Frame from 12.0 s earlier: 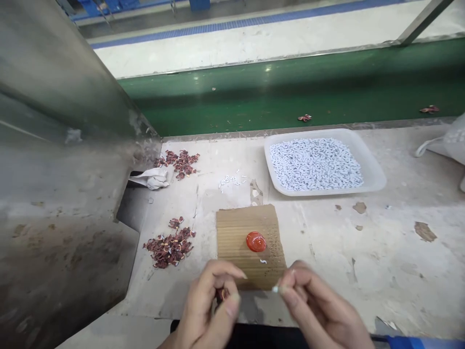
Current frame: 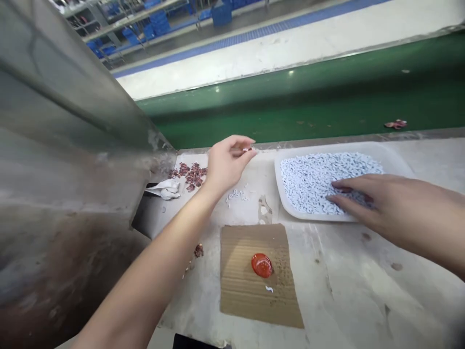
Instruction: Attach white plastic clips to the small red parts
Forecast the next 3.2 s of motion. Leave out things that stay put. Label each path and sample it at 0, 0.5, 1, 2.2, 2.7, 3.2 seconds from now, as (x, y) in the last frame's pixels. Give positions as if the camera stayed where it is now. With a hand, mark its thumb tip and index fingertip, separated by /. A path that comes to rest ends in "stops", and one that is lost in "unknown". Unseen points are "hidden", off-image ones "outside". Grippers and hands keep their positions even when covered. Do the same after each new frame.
bunch of small red parts: (245, 150) (201, 171) (203, 253) (205, 291) outside (213, 333)
left hand: (254, 154)/(253, 148) (215, 165)/(217, 167) (199, 254)/(207, 253) (214, 293)/(234, 300) outside outside/(255, 317)

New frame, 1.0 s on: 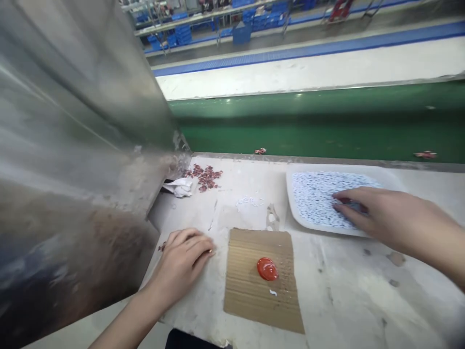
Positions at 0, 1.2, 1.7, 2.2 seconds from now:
bunch of small red parts: (211, 251) (230, 277) (228, 331) (229, 319)
left hand: (207, 251)/(214, 251) (239, 278)/(255, 287) outside (263, 335)/(268, 308)
right hand: (335, 198)/(335, 202) (353, 326)/(342, 325) unknown

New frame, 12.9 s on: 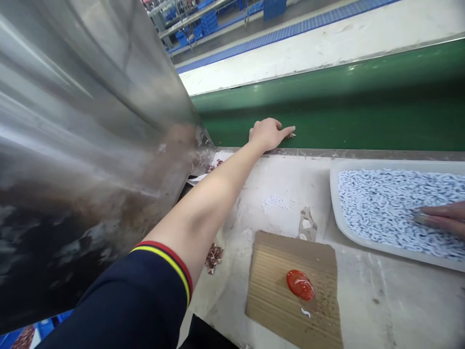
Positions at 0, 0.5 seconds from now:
bunch of small red parts: (291, 135) (214, 262)
left hand: (296, 124)/(290, 129) (215, 266)/(223, 256)

